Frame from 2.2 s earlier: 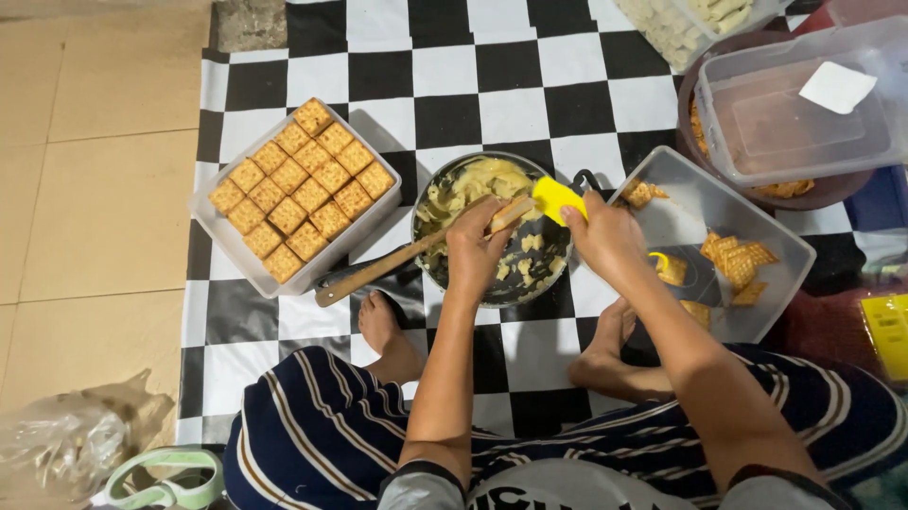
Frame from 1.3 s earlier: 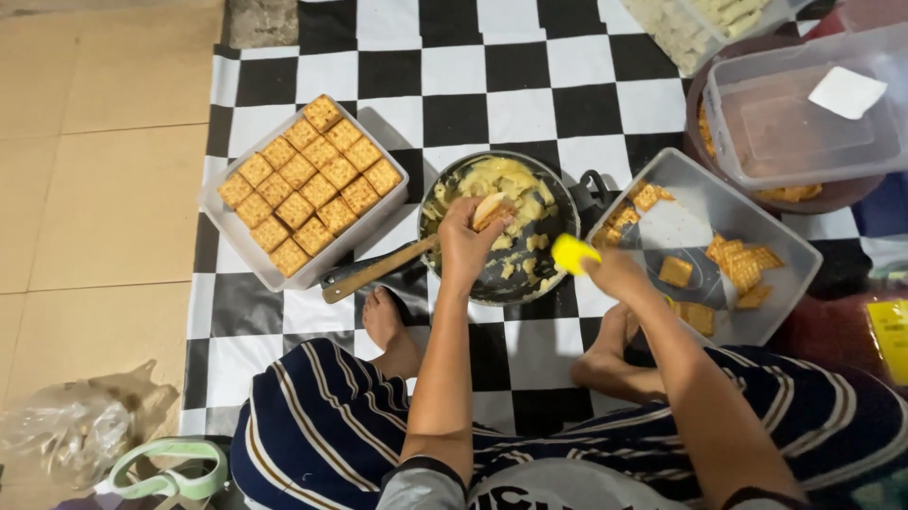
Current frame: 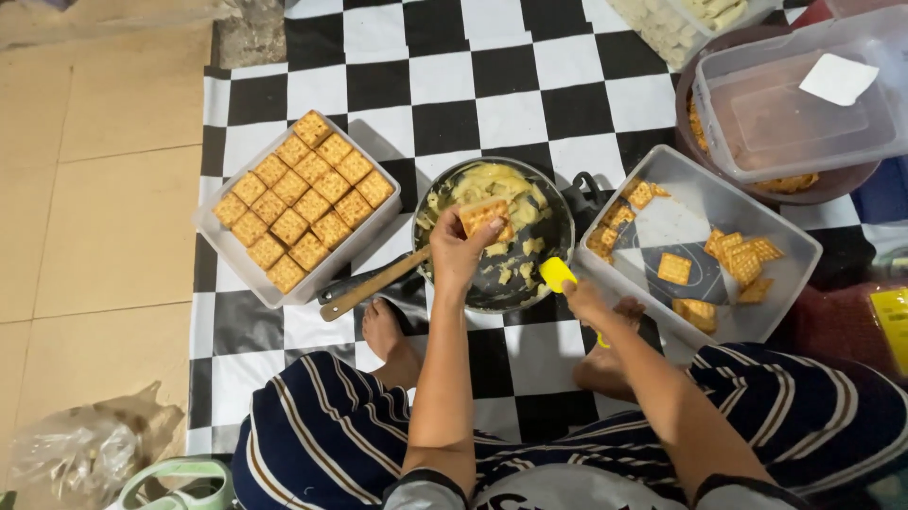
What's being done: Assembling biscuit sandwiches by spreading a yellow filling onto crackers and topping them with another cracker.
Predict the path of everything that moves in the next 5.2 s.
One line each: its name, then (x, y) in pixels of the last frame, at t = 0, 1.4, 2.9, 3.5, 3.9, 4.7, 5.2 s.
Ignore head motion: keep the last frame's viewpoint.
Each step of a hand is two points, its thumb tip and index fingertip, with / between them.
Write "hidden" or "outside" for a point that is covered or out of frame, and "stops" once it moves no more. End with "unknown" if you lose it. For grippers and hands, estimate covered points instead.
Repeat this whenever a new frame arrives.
yellow silicone spatula: (566, 285) (587, 243) (677, 169) (662, 183) (666, 175) (553, 218) (768, 152)
filled cracker sandwich: (485, 220) (477, 217) (340, 167) (336, 142) (343, 145) (329, 143) (329, 143)
left hand: (502, 221)/(480, 206) (475, 212)/(473, 203) (336, 163)/(331, 180) (327, 141)/(326, 155) (368, 145)/(341, 138) (617, 288)/(613, 264) (577, 272)/(576, 243)
right hand: (568, 279)/(571, 293) (583, 245)/(598, 247) (656, 186)/(681, 164) (651, 204)/(664, 192) (652, 201)/(653, 194) (574, 238)/(566, 190) (761, 176)/(788, 141)

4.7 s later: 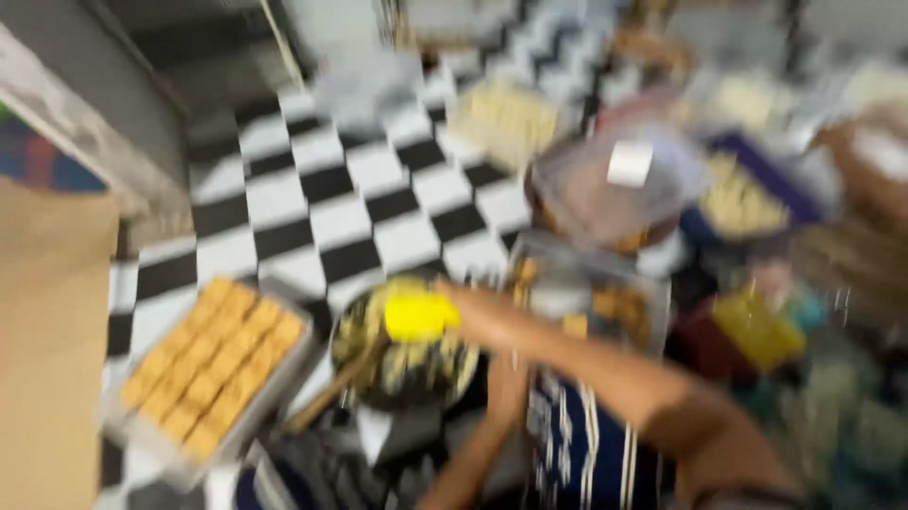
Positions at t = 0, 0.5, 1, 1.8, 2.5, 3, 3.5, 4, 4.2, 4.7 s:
yellow silicone spatula: (428, 316) (586, 225) (571, 324) (521, 200) (414, 302) (430, 307) (451, 345) (448, 334) (445, 351) (410, 364)
square cracker (sandwich base): (575, 326) (575, 326) (560, 298) (523, 232) (417, 339) (407, 347) (351, 359) (320, 404) (299, 383) (294, 384)
left hand: (528, 361)/(518, 340) (485, 357)/(474, 331) (463, 375)/(453, 351) (472, 311)/(465, 298) (399, 326)/(402, 320) (403, 335)/(413, 335) (359, 366)/(352, 358) (320, 404)/(312, 405) (299, 382)/(290, 380) (295, 383)/(287, 380)
right hand: (448, 329)/(434, 291) (588, 243)/(597, 214) (578, 332)/(587, 312) (529, 217)/(533, 212) (418, 324)/(420, 283) (411, 344)/(428, 297) (460, 354)/(464, 339) (457, 334)/(459, 328) (451, 353)/(459, 352) (408, 374)/(411, 357)

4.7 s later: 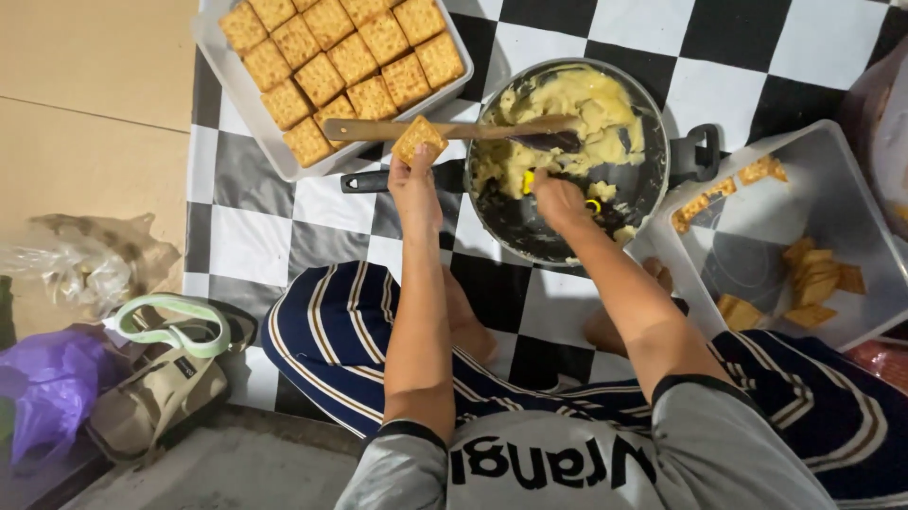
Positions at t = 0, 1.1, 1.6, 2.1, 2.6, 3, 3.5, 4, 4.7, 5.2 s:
yellow silicone spatula: (539, 186) (647, 211) (634, 246) (631, 250) (692, 212) (602, 230) (625, 187) (515, 167) (492, 190) (618, 171)
square cracker (sandwich base): (420, 143) (561, 179) (579, 196) (568, 197) (560, 177) (549, 168) (503, 170) (442, 179) (438, 163) (523, 160)
left hand: (423, 145)/(415, 133) (559, 205)/(565, 168) (566, 226)/(582, 174) (558, 220)/(566, 166) (542, 207)/(552, 152) (543, 209)/(547, 150) (491, 208)/(481, 142) (437, 220)/(413, 156) (434, 204)/(409, 145) (506, 202)/(500, 137)
right hand: (533, 196)/(544, 176) (643, 212)/(644, 195) (651, 229)/(652, 232) (662, 237)/(663, 239) (685, 231)/(689, 222) (612, 248)/(612, 236) (636, 200)/(648, 181) (542, 188)/(537, 175) (502, 192)/(505, 202) (623, 189)/(632, 193)

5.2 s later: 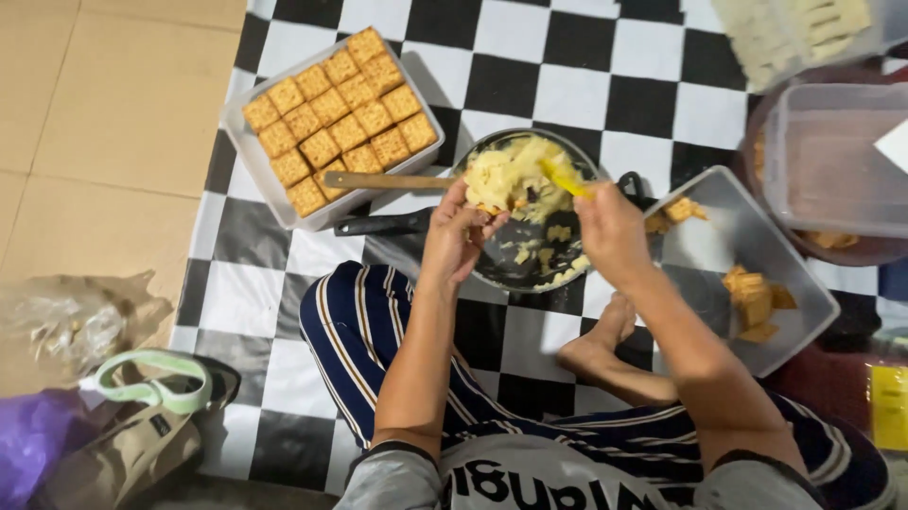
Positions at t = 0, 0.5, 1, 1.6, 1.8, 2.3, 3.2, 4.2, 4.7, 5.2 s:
yellow silicone spatula: (567, 181) (559, 221) (554, 219) (594, 172) (570, 197) (578, 190) (532, 270) stops
square cracker (sandwich base): (495, 186) (517, 196) (517, 202) (522, 209) (527, 216) (497, 193) (504, 197) (519, 204) (523, 205) (540, 214)
square cracker (sandwich top): (698, 335) (698, 335) (698, 335) (698, 335) (698, 335) (698, 335) (672, 340) (626, 202) (574, 216) (556, 219)
left hand: (485, 219)/(476, 170) (503, 225)/(501, 170) (507, 220)/(501, 161) (503, 237)/(510, 181) (509, 240)/(520, 182) (491, 223)/(481, 180) (499, 229)/(494, 180) (514, 237)/(513, 186) (505, 204)/(514, 185) (546, 226)/(530, 193)
right hand: (576, 202)/(584, 207) (581, 246)/(582, 236) (583, 229)/(583, 229) (612, 194)/(612, 191) (594, 196)/(588, 196) (579, 218)/(583, 213) (682, 326)/(680, 328) (632, 210)/(634, 205) (588, 206)/(601, 188) (560, 220)/(577, 210)

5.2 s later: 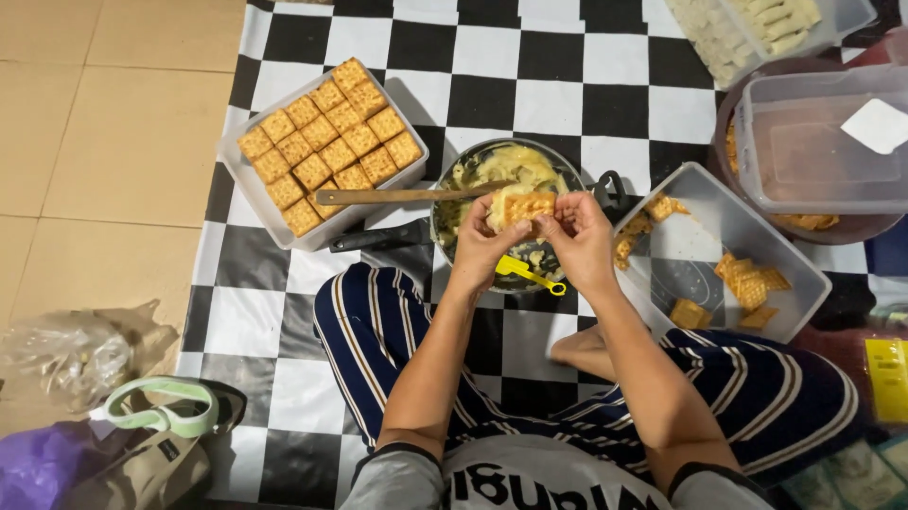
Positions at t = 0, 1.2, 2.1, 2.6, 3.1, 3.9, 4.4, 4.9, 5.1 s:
yellow silicone spatula: (525, 272) (525, 272) (525, 272) (498, 262) (542, 215) (550, 208) (524, 213) stops
square cracker (sandwich base): (519, 213) (525, 231) (474, 214) (470, 216) (476, 190) (479, 205) (482, 216) stops
square cracker (sandwich top): (529, 211) (528, 234) (476, 216) (471, 217) (486, 195) (484, 211) (484, 221) stops
left hand: (525, 222)/(509, 194) (530, 235)/(517, 217) (483, 208)/(470, 210) (480, 213)/(463, 211) (489, 214)/(465, 183) (488, 221)/(473, 202) (493, 221)/(486, 202) stops
right hand: (538, 216)/(554, 206) (529, 246)/(545, 217) (522, 266)/(528, 253) (520, 273)/(516, 271) (559, 236)/(563, 217) (554, 208)/(562, 230) (520, 215)/(544, 222) stops

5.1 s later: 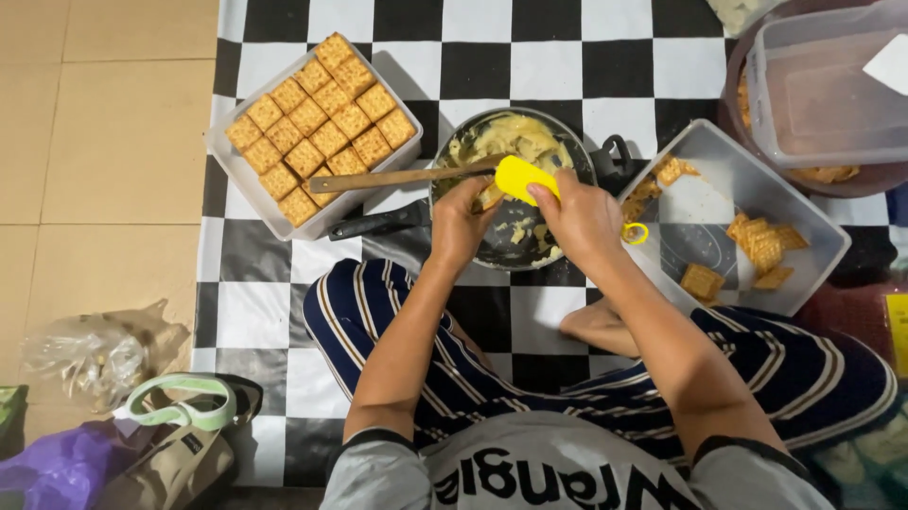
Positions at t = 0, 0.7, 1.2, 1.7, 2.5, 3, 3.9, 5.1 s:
yellow silicone spatula: (535, 184) (541, 181) (545, 178) (552, 175) (546, 183) (544, 181) (569, 192) (598, 231)
right hand: (530, 191)/(557, 192) (535, 187)/(562, 186) (541, 183)/(566, 187) (547, 181)/(566, 193) (540, 185)/(558, 198) (539, 186)/(558, 198) (567, 196)/(581, 207) (597, 227)/(613, 234)

